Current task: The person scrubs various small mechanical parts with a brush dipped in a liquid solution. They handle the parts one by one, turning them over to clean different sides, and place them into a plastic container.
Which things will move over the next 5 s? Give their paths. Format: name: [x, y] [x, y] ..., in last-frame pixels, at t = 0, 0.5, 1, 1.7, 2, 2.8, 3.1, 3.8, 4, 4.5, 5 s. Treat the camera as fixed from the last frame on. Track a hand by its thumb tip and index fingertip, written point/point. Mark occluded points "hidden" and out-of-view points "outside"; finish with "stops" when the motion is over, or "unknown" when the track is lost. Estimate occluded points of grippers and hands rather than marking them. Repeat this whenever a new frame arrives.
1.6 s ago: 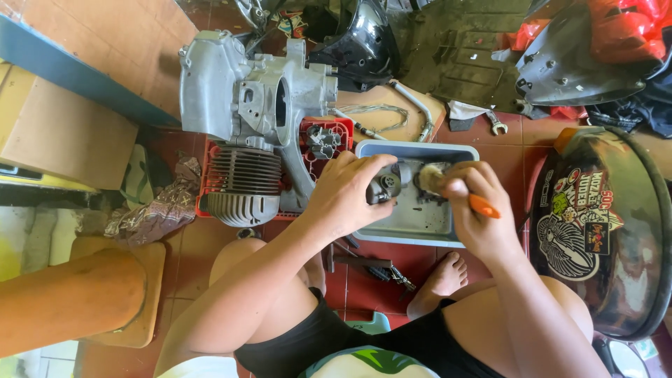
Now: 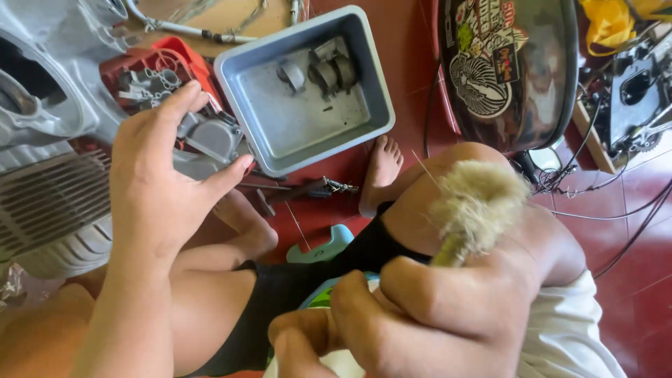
orange-handled paintbrush: [452, 252] hidden hidden [379, 57] [312, 100] [303, 96] [321, 79] [313, 96] [330, 103] [313, 59] [310, 103]
grey metal carburetor bowl: [210, 139] [225, 134] [225, 142] [220, 125] [207, 122] [214, 129] [217, 127] [218, 134] [208, 128] [231, 141] [222, 126]
left hand: [246, 158]/[196, 88] [255, 155]/[208, 82] [259, 162]/[212, 84] [265, 150]/[203, 105] [254, 135]/[194, 94] [249, 136]/[187, 60] [260, 137]/[185, 62] [257, 139]/[195, 61] [245, 135]/[172, 51] [268, 151]/[213, 77] [254, 144]/[204, 69]

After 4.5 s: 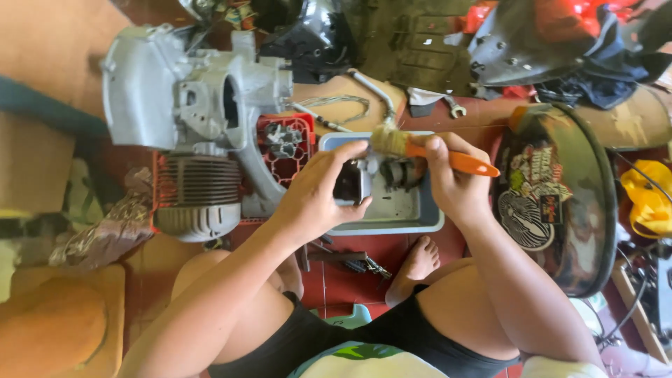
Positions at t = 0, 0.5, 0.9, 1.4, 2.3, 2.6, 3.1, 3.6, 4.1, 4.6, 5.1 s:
orange-handled paintbrush: [428, 150] [422, 172] [399, 189] [467, 189] [403, 174] [406, 178] [413, 174] [411, 197] [362, 178] [362, 180] [367, 181]
grey metal carburetor bowl: [353, 182] [348, 172] [356, 187] [370, 189] [373, 185] [365, 182] [354, 161] [361, 176] [333, 169] [322, 172] [324, 178]
left hand: [369, 198]/[366, 141] [359, 192]/[358, 136] [366, 198]/[373, 144] [377, 204]/[383, 158] [385, 214]/[367, 147] [363, 205]/[369, 157] [364, 183]/[358, 143] [355, 194]/[364, 149] [331, 184]/[336, 147] [319, 195]/[325, 159] [330, 202]/[328, 164]
right hand: [432, 141]/[407, 150] [429, 161]/[407, 171] [399, 176]/[392, 187] [483, 164]/[452, 181] [403, 171]/[383, 175] [396, 166]/[384, 175] [422, 162]/[394, 160] [417, 176]/[393, 198] [365, 168]/[355, 182] [358, 171]/[354, 177] [367, 166]/[367, 184]

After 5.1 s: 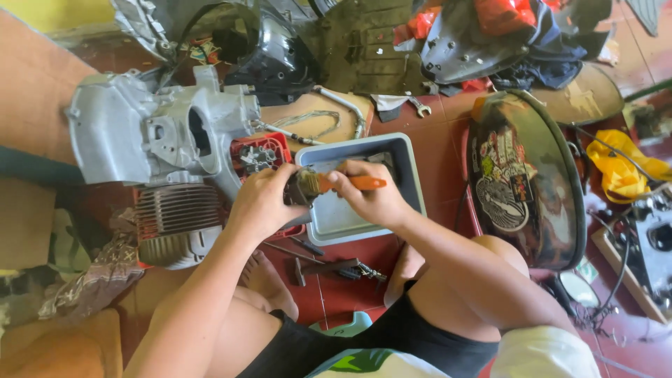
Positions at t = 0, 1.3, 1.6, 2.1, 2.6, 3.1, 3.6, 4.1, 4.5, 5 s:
orange-handled paintbrush: [336, 184] [449, 126] [349, 187] [372, 184] [384, 179] [345, 203] [348, 214] [408, 190] [379, 202] [369, 255]
grey metal carburetor bowl: [298, 188] [318, 169] [311, 172] [314, 185] [312, 192] [291, 175] [300, 211] [305, 189] [309, 201] [312, 212]
left hand: [307, 210]/[300, 175] [326, 198]/[309, 148] [326, 196]/[305, 152] [325, 207]/[303, 166] [328, 213]/[313, 169] [296, 176]/[321, 164] [307, 200]/[310, 218] [326, 220]/[313, 164] [328, 235]/[318, 185] [326, 240]/[310, 214]
right hand: [333, 169]/[336, 187] [470, 109]/[446, 124] [349, 190]/[349, 187] [381, 170]/[370, 179] [379, 166]/[376, 180] [342, 224]/[338, 193] [348, 213]/[337, 213] [429, 176]/[393, 176] [376, 193]/[354, 195] [359, 265]/[345, 238]

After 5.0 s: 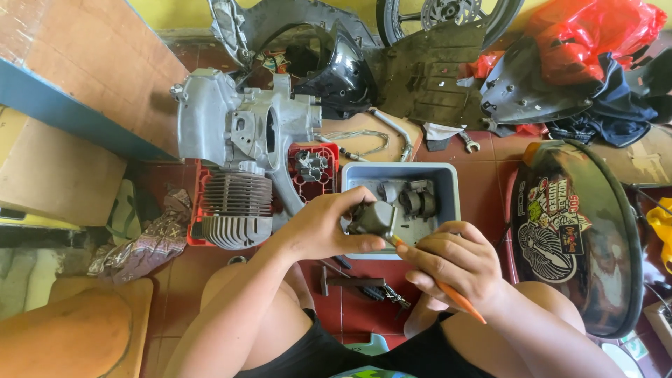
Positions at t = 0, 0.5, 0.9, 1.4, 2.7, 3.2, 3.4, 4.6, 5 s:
orange-handled paintbrush: [425, 268] [449, 235] [448, 227] [451, 209] [450, 199] [450, 207] [471, 205] [430, 219] [427, 225]
grey metal carburetor bowl: [373, 219] [374, 235] [369, 225] [400, 228] [372, 195] [376, 207] [388, 209] [362, 193] [365, 200]
left hand: [383, 246]/[368, 221] [378, 271]/[379, 212] [380, 258]/[375, 202] [390, 246]/[398, 208] [381, 216]/[370, 174] [380, 229]/[380, 185] [386, 229]/[389, 184] [370, 208]/[366, 150] [370, 213]/[377, 157]
right hand: [415, 275]/[403, 248] [455, 221]/[426, 232] [452, 214]/[427, 222] [461, 196]/[429, 210] [454, 185]/[434, 190] [458, 190]/[438, 196] [478, 201]/[452, 199] [429, 223]/[419, 222] [424, 228]/[413, 228]

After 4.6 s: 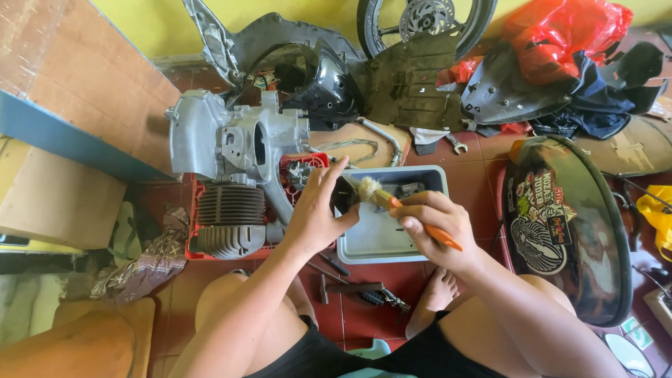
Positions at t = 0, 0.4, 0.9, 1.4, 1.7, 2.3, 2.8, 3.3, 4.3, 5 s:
orange-handled paintbrush: [405, 213] [403, 219] [407, 217] [413, 228] [405, 228] [403, 218] [459, 175] [436, 168] [431, 173] [421, 202]
grey metal carburetor bowl: [344, 195] [348, 202] [378, 214] [377, 222] [373, 225] [352, 197] [335, 177] [350, 172] [352, 188] [345, 191]
left hand: [353, 209]/[345, 155] [354, 215]/[356, 161] [366, 228]/[392, 182] [367, 237]/[399, 192] [364, 237]/[395, 196] [353, 211]/[374, 177] [345, 192]/[332, 143] [350, 182]/[347, 150] [350, 192]/[355, 164] [331, 187]/[356, 164]
right hand: [404, 217]/[396, 217] [400, 222]/[392, 223] [387, 212]/[397, 221] [389, 225]/[395, 225] [389, 230]/[393, 232] [398, 221]/[394, 225] [465, 165]/[445, 176] [438, 166]/[421, 175] [439, 162]/[425, 175] [432, 185]/[411, 194]

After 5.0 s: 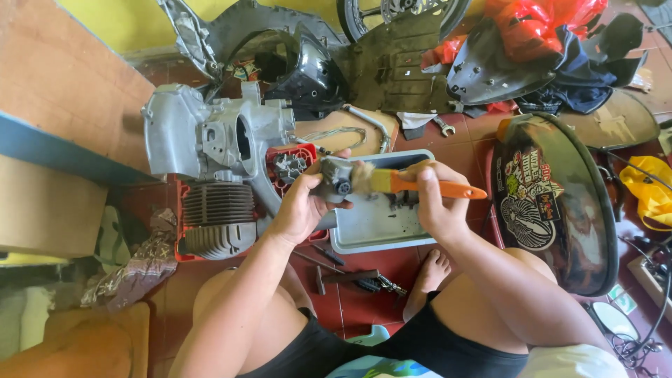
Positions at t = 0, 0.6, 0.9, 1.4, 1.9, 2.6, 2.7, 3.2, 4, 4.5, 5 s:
orange-handled paintbrush: [414, 185] [423, 185] [403, 207] [415, 205] [423, 185] [420, 175] [421, 181] [425, 167] [406, 181] [383, 179] [392, 165]
grey metal carburetor bowl: [335, 178] [335, 185] [324, 178] [328, 177] [350, 197] [359, 195] [351, 186] [315, 176] [282, 191] [295, 199] [333, 171]
left hand: [321, 175]/[345, 150] [330, 179]/[341, 156] [314, 173]/[337, 155] [346, 189]/[348, 164] [371, 212]/[353, 185] [372, 202]/[363, 184] [362, 194]/[355, 176] [309, 158]/[315, 150] [286, 181]/[284, 172] [290, 184]/[298, 185] [337, 137]/[342, 142]
right hand: [424, 167]/[403, 178] [435, 181]/[407, 187] [410, 195]/[390, 208] [416, 193]/[399, 205] [429, 169]/[404, 186] [424, 159]/[407, 172] [419, 155]/[407, 169] [426, 155]/[415, 157] [395, 180]/[403, 180] [381, 175]/[376, 175] [374, 156]/[384, 155]

